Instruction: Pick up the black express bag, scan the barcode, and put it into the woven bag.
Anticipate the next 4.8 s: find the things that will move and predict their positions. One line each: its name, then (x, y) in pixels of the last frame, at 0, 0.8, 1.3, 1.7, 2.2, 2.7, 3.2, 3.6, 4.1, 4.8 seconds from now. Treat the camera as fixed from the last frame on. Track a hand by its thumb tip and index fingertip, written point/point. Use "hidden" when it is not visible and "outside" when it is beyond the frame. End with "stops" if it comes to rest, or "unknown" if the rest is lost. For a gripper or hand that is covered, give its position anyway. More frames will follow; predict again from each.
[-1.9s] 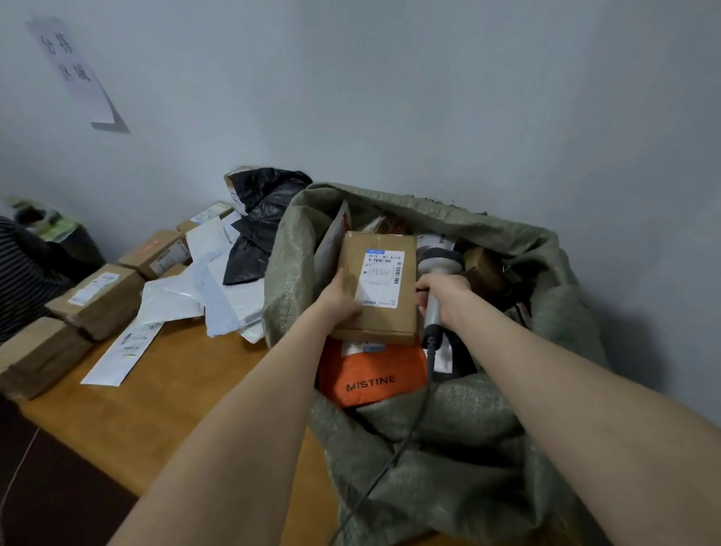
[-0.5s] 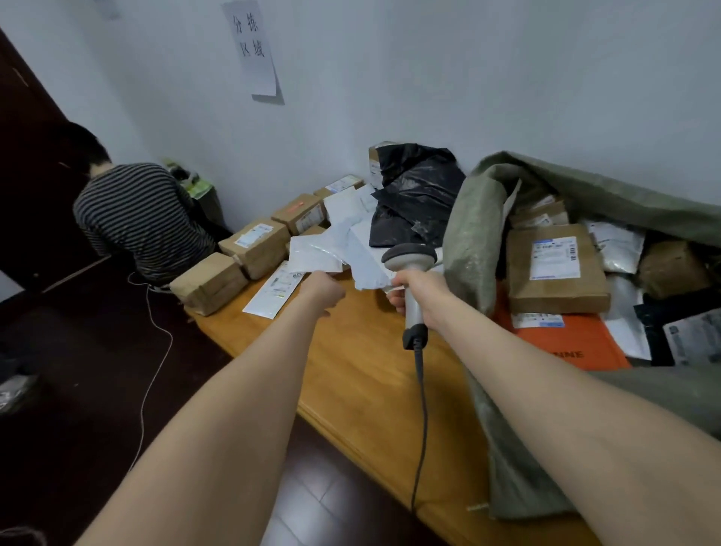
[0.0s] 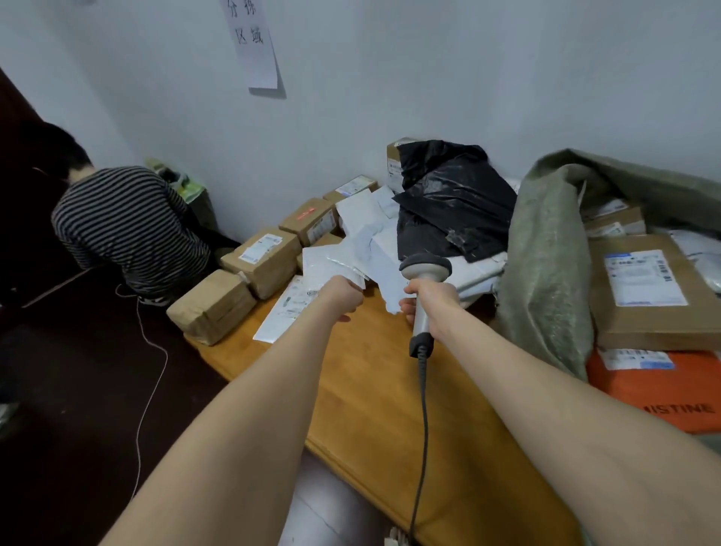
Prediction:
black express bag with white label: (456, 200) (451, 184) (452, 189) (412, 179) (350, 185) (316, 213) (305, 210) stops
corded gray barcode scanner: (425, 290) (460, 225) (459, 222) (463, 195) (403, 214) (370, 225) (321, 227) (312, 221) (310, 217) (306, 214)
left hand: (356, 299)/(360, 295) (416, 220)/(426, 207) (424, 206)/(429, 208) (411, 156)/(405, 169) (331, 177)/(338, 185) (297, 217)/(297, 215) (302, 220)/(305, 220) stops
right hand: (406, 293)/(408, 297) (448, 223)/(444, 226) (447, 221)/(446, 222) (446, 186)/(452, 193) (380, 200)/(406, 217) (350, 226)/(373, 226) (310, 227)/(312, 230) (301, 223)/(301, 225) (300, 220)/(299, 221) (296, 217)/(295, 219)

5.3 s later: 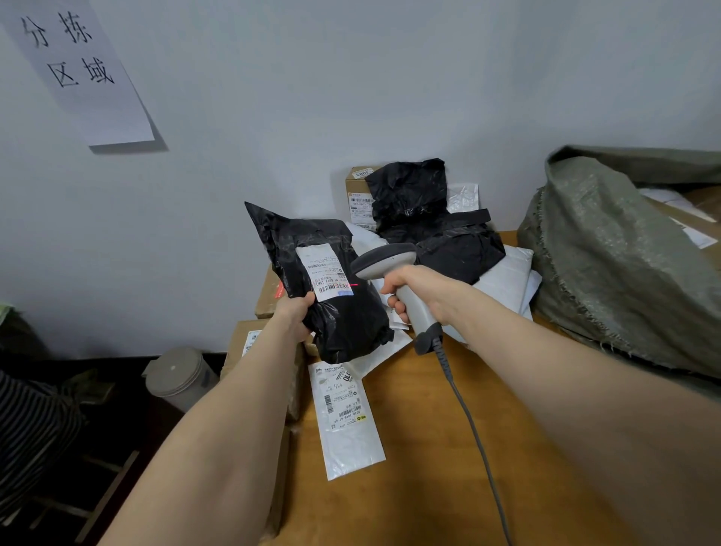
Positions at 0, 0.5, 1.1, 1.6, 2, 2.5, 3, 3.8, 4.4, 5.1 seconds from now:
black express bag with white label: (326, 283) (319, 285) (393, 276) (585, 254) outside outside outside outside outside outside
corded gray barcode scanner: (399, 285) (395, 289) (433, 277) (489, 268) (569, 260) outside outside outside outside outside
large green woven sack: (625, 259) (625, 259) (625, 259) (625, 259) (625, 259) (625, 259) (625, 259) (625, 259) outside outside
left hand: (316, 297)/(317, 295) (310, 298)/(310, 295) (332, 300)/(332, 297) (394, 302)/(390, 296) (496, 308)/(457, 317) (650, 216)/(607, 212) outside outside/(700, 211) (711, 233)/(667, 194) outside
right hand: (383, 294)/(384, 295) (378, 297)/(380, 298) (417, 285)/(425, 281) (478, 275)/(472, 272) (573, 271)/(540, 263) outside/(715, 187) outside outside outside outside

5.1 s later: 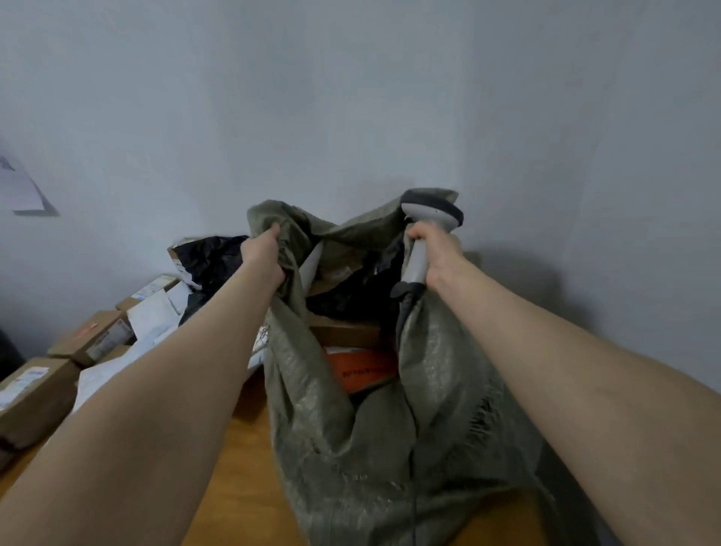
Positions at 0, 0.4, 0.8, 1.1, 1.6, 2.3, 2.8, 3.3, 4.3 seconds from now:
corded gray barcode scanner: (422, 236) (432, 234) (457, 273) (430, 304) (426, 312) (418, 213) (451, 273) (430, 300) (465, 208)
large green woven sack: (383, 371) (386, 367) (384, 395) (386, 400) (385, 403) (381, 365) (372, 385) (370, 394) (377, 356)
left hand: (282, 223)/(279, 235) (291, 224)/(278, 236) (287, 295)/(282, 294) (290, 283)/(280, 302) (289, 322)/(289, 324) (290, 225)/(277, 237) (277, 264)/(263, 279) (267, 305)/(268, 305) (272, 229)/(262, 241)
right hand: (403, 238)/(412, 237) (413, 233)/(423, 234) (441, 277)/(465, 284) (410, 306)/(441, 310) (398, 320)/(416, 321) (393, 205)/(393, 210) (416, 257)/(451, 279) (391, 287)/(438, 303) (428, 217)/(433, 218)

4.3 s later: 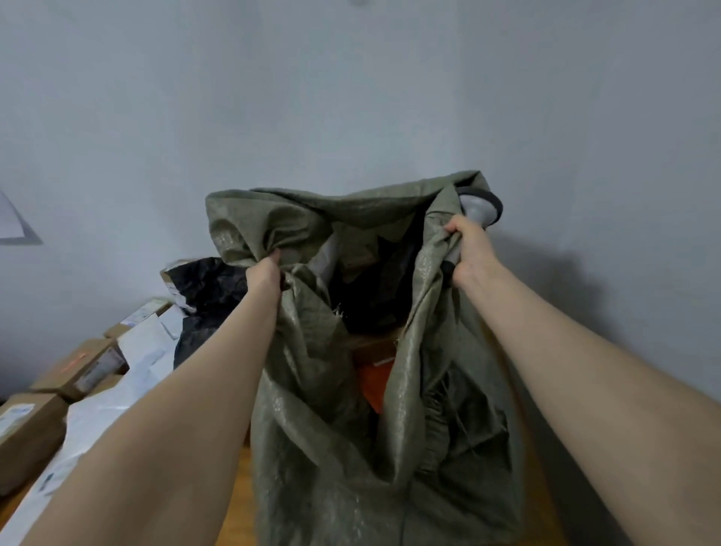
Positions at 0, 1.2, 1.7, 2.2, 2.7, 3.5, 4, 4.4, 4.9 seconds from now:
corded gray barcode scanner: (473, 223) (436, 232) (444, 339) (399, 347) (400, 286) (392, 262) (389, 259) (398, 314) (417, 356)
large green woven sack: (383, 371) (396, 409) (391, 422) (391, 421) (398, 403) (402, 408) (404, 405) (393, 410) (386, 414)
left hand: (280, 249)/(268, 262) (311, 369)/(287, 341) (271, 386)/(259, 368) (275, 379)/(263, 362) (315, 313)/(325, 281) (313, 301)/(313, 266) (319, 302)/(314, 270) (288, 344)/(291, 315) (298, 417)/(290, 386)
right hand: (437, 232)/(443, 234) (403, 224)/(442, 239) (421, 321)/(449, 332) (379, 347)/(390, 350) (381, 288)/(386, 290) (375, 260)/(396, 260) (375, 260)/(395, 257) (380, 310)/(404, 307) (403, 360)/(413, 363)

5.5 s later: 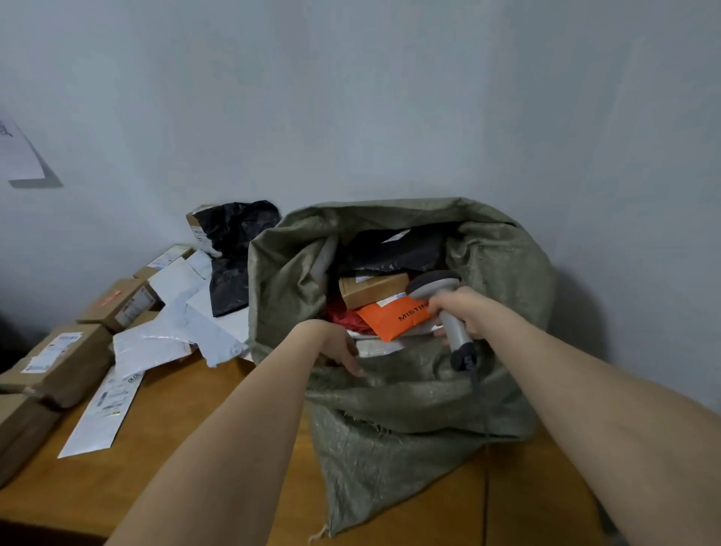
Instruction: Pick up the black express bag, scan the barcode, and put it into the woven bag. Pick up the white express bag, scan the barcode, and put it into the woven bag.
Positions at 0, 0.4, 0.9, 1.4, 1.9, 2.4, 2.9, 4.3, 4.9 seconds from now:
narrow white express bag: (104, 410) (104, 410) (104, 410) (104, 410) (104, 410) (104, 410) (105, 408) (88, 329) (102, 320)
corded gray barcode scanner: (444, 308) (406, 303) (304, 305) (223, 411) (159, 448) (121, 410) (115, 392) (100, 328) (93, 334)
large green woven sack: (406, 355) (412, 348) (425, 317) stops
left hand: (360, 373)/(349, 355) (322, 320)/(318, 318) (233, 319)/(225, 318) (164, 461)/(159, 465) (98, 497)/(96, 498) (70, 443)/(67, 443) (84, 402)/(73, 394) (59, 333)/(67, 334) (74, 334)/(82, 329)
right hand: (429, 312)/(439, 307) (388, 305)/(395, 304) (285, 307)/(286, 312) (204, 423)/(207, 426) (137, 461)/(146, 460) (102, 418)/(110, 417) (99, 400)/(107, 402) (80, 334)/(98, 327) (80, 335)/(86, 338)

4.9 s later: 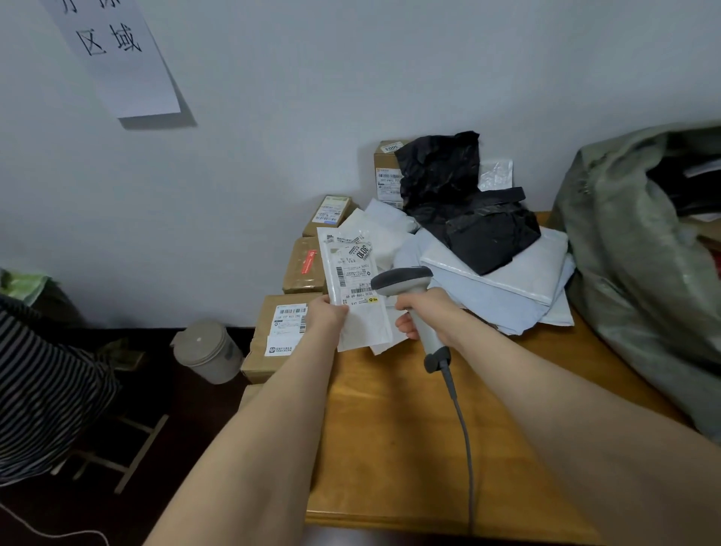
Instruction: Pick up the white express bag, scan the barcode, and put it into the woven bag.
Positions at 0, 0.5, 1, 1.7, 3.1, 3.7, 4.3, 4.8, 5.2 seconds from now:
narrow white express bag: (355, 287) (354, 289) (354, 290) (351, 289) (422, 261) (573, 228) outside outside outside
corded gray barcode scanner: (415, 305) (419, 301) (419, 298) (415, 297) (480, 261) (611, 236) outside outside outside
large green woven sack: (648, 265) (648, 265) (648, 265) (648, 265) (648, 265) (648, 265) outside outside outside
left hand: (345, 307)/(340, 300) (345, 309)/(339, 302) (345, 308)/(338, 303) (341, 307)/(335, 303) (404, 293)/(404, 277) (518, 265)/(522, 248) (718, 212)/(682, 204) (672, 241)/(673, 243) (607, 283)/(619, 286)
right hand: (400, 307)/(400, 310) (404, 305)/(403, 304) (402, 301)/(402, 300) (398, 300)/(398, 297) (462, 264)/(467, 266) (597, 244)/(577, 246) outside outside outside

